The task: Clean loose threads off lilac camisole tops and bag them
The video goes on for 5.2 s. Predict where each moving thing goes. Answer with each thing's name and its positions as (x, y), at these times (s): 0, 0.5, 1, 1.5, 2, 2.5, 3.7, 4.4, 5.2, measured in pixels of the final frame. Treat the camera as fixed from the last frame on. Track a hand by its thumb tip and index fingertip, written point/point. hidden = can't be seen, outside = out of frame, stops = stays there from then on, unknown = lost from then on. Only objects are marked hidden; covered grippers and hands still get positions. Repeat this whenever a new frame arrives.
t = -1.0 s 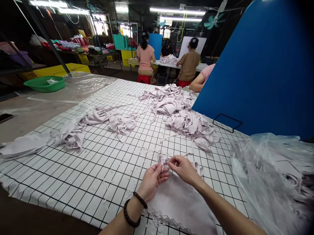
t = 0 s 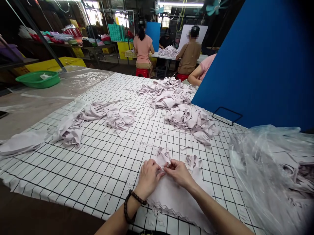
lilac camisole top: (174, 195) (173, 195) (173, 193) (161, 192) stops
lilac camisole top: (120, 118) (120, 118) (120, 118) (120, 118) (118, 120) (132, 148) (134, 154) (124, 151) (130, 136)
left hand: (163, 172)/(161, 171) (163, 172)/(161, 173) (164, 173)/(160, 171) (158, 166)/(156, 162) (116, 121)/(113, 122) (125, 151)/(131, 150) (127, 159)/(125, 156) (113, 156)/(113, 150) (114, 138)/(109, 134)
right hand: (165, 168)/(165, 168) (169, 171)/(174, 174) (164, 155)/(167, 157) (166, 150)/(170, 154) (160, 174)/(163, 177) (143, 152)/(144, 151) (145, 128)/(145, 132) (125, 175)/(128, 160) (148, 122)/(143, 118)

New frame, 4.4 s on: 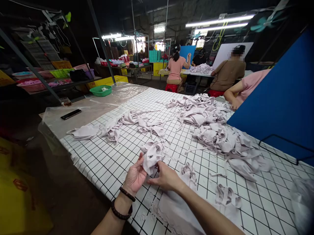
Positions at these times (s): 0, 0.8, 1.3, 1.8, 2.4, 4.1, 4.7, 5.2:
lilac camisole top: (153, 157) (161, 144) (165, 160) (160, 157) (157, 151) (148, 155) (182, 158) (210, 135)
left hand: (143, 158)/(143, 153) (148, 143)/(144, 138) (155, 164)/(153, 163) (148, 157)/(146, 159) (136, 146)/(133, 148) (148, 127)/(150, 122) (180, 153)/(177, 138) (180, 132)/(177, 132)
right hand: (151, 180)/(154, 167) (180, 135)/(175, 131) (184, 154)/(181, 148) (186, 144)/(187, 143) (188, 146)/(184, 149) (171, 156)/(168, 144) (177, 146)/(180, 143) (241, 112)/(240, 115)

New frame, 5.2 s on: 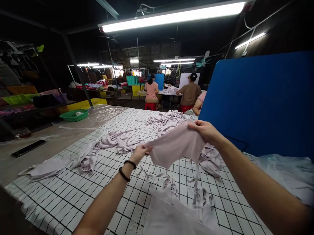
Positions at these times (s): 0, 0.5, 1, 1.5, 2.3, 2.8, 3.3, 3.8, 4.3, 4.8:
lilac camisole top: (176, 145) (199, 129) (191, 205) (190, 229) (185, 226) (183, 223) (191, 234) outside outside outside
left hand: (154, 147)/(153, 147) (176, 119)/(173, 119) (160, 189)/(163, 189) (145, 222)/(156, 222) outside/(226, 234) (214, 220)/(212, 214) (199, 194)/(208, 201) (209, 208)/(212, 215) (208, 209)/(202, 200) (203, 227)/(197, 219)

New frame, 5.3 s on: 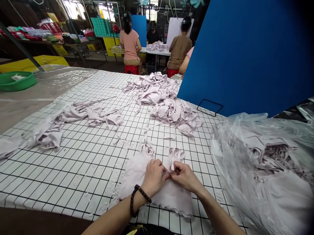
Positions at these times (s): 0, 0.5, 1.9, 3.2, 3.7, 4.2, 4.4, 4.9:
lilac camisole top: (159, 188) (157, 190) (136, 187) hidden (64, 208) (123, 193) (127, 192) (127, 194)
left hand: (169, 174)/(166, 173) (172, 173)/(167, 172) (147, 157)/(148, 154) (138, 153)/(141, 147) (139, 156)/(142, 158) (146, 170)/(143, 167) (147, 170)/(143, 168) (146, 169)/(143, 170)
right hand: (172, 174)/(179, 175) (169, 164)/(169, 161) (148, 132)/(148, 134) (141, 143)/(143, 144) (139, 158)/(139, 157) (149, 165)/(149, 166) (148, 167)/(148, 167) (145, 168)/(147, 167)

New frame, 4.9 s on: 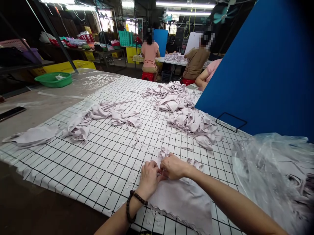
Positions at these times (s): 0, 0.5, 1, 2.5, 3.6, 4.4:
lilac camisole top: (178, 196) (177, 190) (165, 179) stops
lilac camisole top: (127, 118) (127, 118) (126, 119) (126, 136) (122, 153) (135, 140)
left hand: (164, 176)/(161, 175) (167, 180)/(162, 175) (134, 120)/(132, 119) (127, 112)/(124, 114) (128, 129)/(122, 135) (125, 133)/(126, 126)
right hand: (165, 174)/(166, 174) (167, 150)/(165, 148) (170, 154)/(168, 144) (145, 116)/(142, 113) (139, 138)/(137, 135) (149, 125)/(156, 128)

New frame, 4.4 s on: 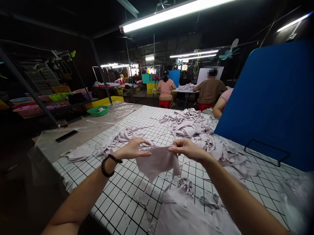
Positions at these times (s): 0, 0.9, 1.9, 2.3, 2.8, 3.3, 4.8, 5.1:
lilac camisole top: (158, 161) (154, 176) (175, 169) (192, 144) (232, 119) (211, 193) (202, 231) (208, 228)
left hand: (151, 155)/(151, 148) (164, 161)/(157, 161) (151, 159)/(149, 154) (161, 132)/(161, 129) (201, 111)/(201, 109) (181, 176)/(180, 177) outside/(235, 233) (216, 207)/(231, 225)
right hand: (170, 149)/(176, 153) (162, 151)/(165, 153) (189, 160)/(192, 158) (218, 139)/(221, 135) (280, 121)/(271, 119) (258, 217)/(248, 220) (222, 179)/(225, 181) (231, 186)/(225, 182)

